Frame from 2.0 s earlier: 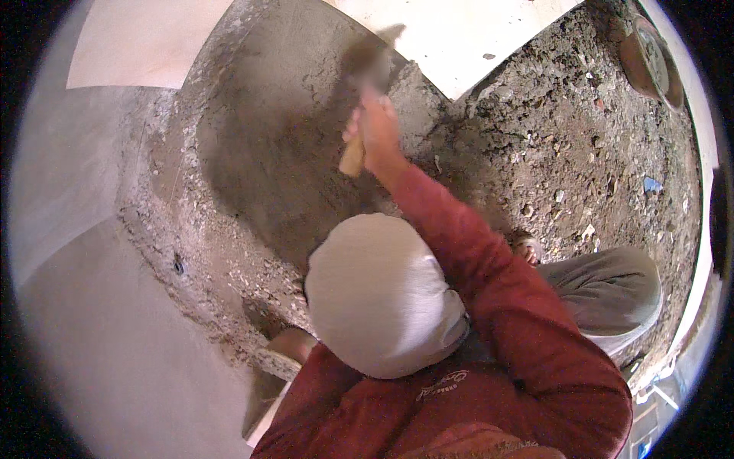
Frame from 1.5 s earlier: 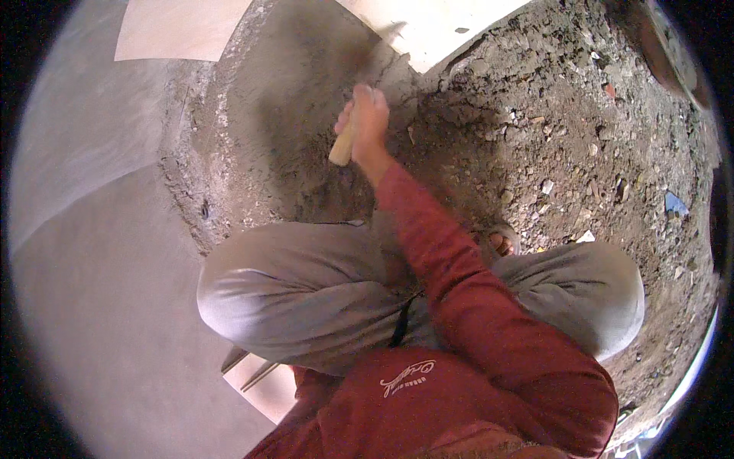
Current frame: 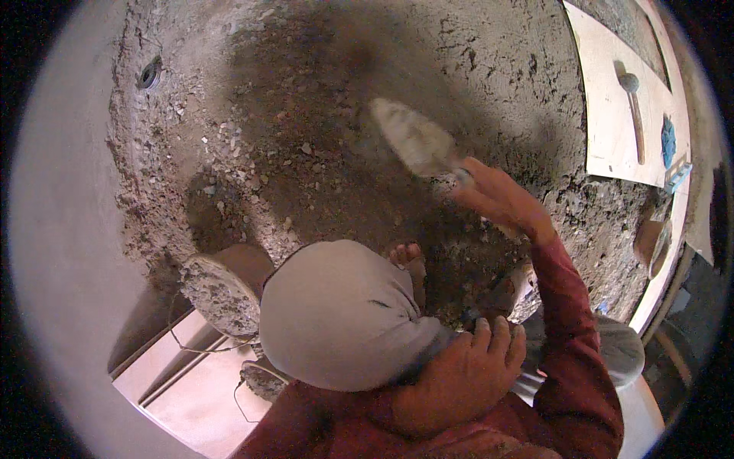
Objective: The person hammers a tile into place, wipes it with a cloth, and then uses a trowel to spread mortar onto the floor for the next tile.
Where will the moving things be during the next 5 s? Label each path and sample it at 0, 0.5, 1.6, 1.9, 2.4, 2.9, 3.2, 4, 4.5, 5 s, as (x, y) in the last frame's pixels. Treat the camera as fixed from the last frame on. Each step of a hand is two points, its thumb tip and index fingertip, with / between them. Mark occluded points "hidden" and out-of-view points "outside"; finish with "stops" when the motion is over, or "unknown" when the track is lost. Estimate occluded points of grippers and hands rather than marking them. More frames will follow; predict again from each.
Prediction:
metal trowel with wooden handle: (436, 158) (389, 169) (455, 177) (521, 150) (580, 85) (555, 33) (556, 75) (554, 135) (558, 160) (566, 189)
left hand: (502, 361)/(512, 325) (503, 361)/(515, 323) (510, 337)/(518, 299) (503, 339)/(512, 301) (489, 338)/(506, 301) (485, 328)/(496, 290) (485, 328)/(492, 289) (500, 329)/(506, 290) (497, 336)/(504, 298) (494, 339)/(501, 300)
right hand: (455, 193)/(457, 173) (387, 221)/(397, 210) (465, 210)/(463, 194) (526, 181)/(517, 174) (563, 109)/(580, 100) (564, 27)/(553, 28) (566, 73)/(554, 71) (553, 135)/(544, 134) (557, 165)/(549, 165) (566, 193)/(553, 194)

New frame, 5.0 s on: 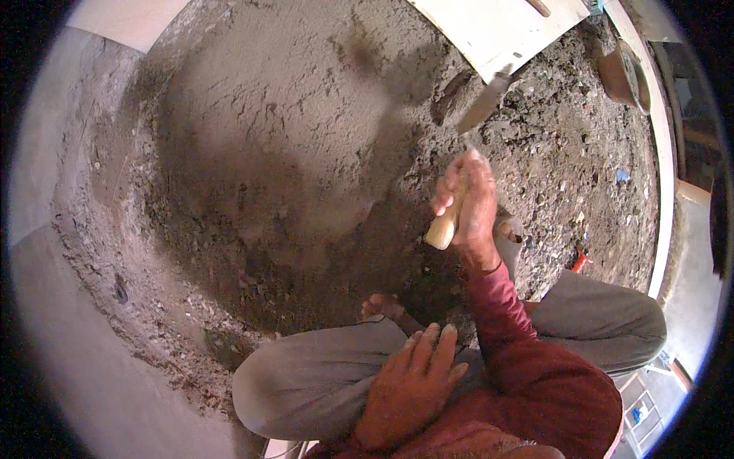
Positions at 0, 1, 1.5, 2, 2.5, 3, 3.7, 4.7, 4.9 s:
metal trowel with wooden handle: (468, 143) (328, 19) outside outside (167, 144) (262, 153) (290, 188) (219, 82) (208, 88)
left hand: (463, 367)/(449, 330) (463, 364)/(454, 324) (462, 364)/(454, 324) (475, 362)/(466, 323) (472, 360)/(461, 322) (472, 373)/(462, 333) (475, 390)/(446, 348) (468, 386)/(451, 347) (464, 387)/(449, 348)
right hand: (470, 149)/(458, 162) (319, 10)/(322, 17) outside outside (200, 134)/(194, 126) (281, 129)/(260, 121) (340, 172)/(315, 170) (254, 76)/(244, 63) (221, 103)/(220, 90)

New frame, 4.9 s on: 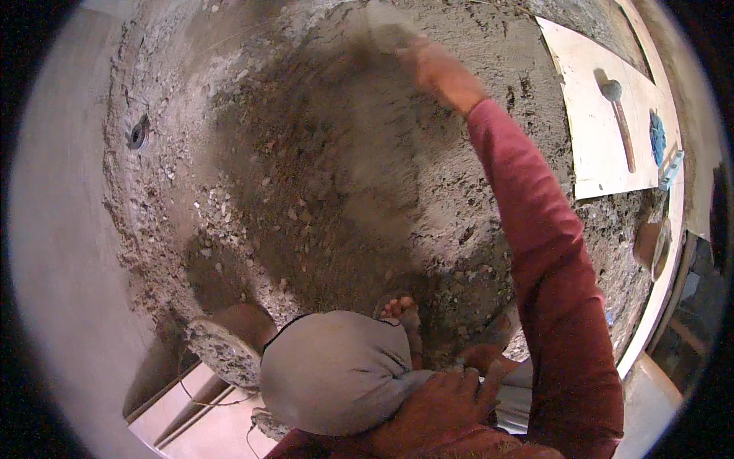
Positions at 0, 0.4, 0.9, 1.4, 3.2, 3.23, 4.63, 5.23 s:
metal trowel with wooden handle: (396, 37) (464, 38) (431, 41) (409, 26) (571, 89) (572, 101) (425, 232) (576, 171)
left hand: (482, 401)/(491, 361) (482, 398)/(495, 358) (486, 401)/(493, 362) (485, 402)/(491, 358) (481, 387)/(490, 347) (482, 387)/(490, 346) (483, 408)/(497, 373) (481, 412)/(494, 376)
right hand: (397, 57)/(400, 47) (470, 54)/(469, 38) (436, 55)/(437, 47) (426, 40)/(424, 38) (582, 98)/(581, 98) (586, 108)/(583, 105) (441, 244)/(435, 244) (582, 185)/(581, 188)

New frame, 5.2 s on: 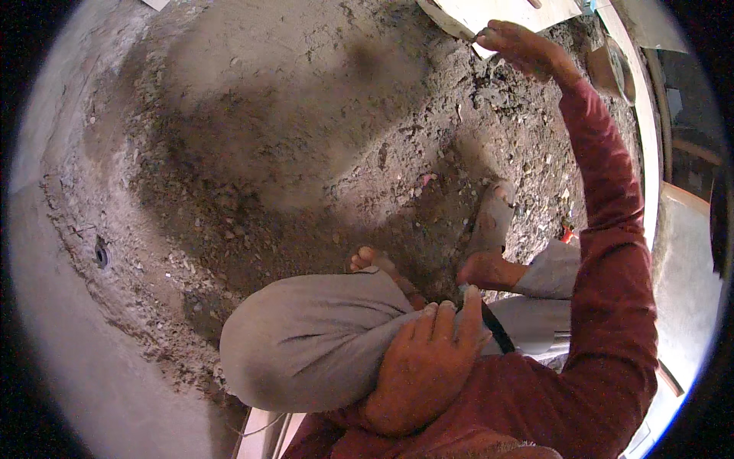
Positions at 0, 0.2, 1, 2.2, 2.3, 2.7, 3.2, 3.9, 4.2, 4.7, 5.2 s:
metal trowel with wooden handle: (470, 34) (497, 74) (355, 78) (245, 181) (241, 181) (286, 136) outside (296, 34) (256, 63) (219, 91) (289, 32)
left hand: (482, 337)/(472, 292) (485, 335)/(474, 287) (467, 326)/(470, 280) (481, 350)/(472, 314) (479, 353)/(471, 317) (485, 363)/(467, 324) (488, 366)/(471, 328) (479, 367)/(465, 331) (476, 366)/(464, 328) (483, 358)/(473, 322) (477, 366)/(467, 329)
right hand: (483, 43)/(490, 48) (507, 87)/(510, 68) (392, 105)/(396, 93) (256, 186)/(267, 182) (259, 183)/(266, 182) (328, 148)/(321, 126) (404, 17)/(398, 8) (315, 41)/(315, 34) (294, 88)/(285, 77) (229, 92)/(230, 102) (306, 53)/(316, 40)

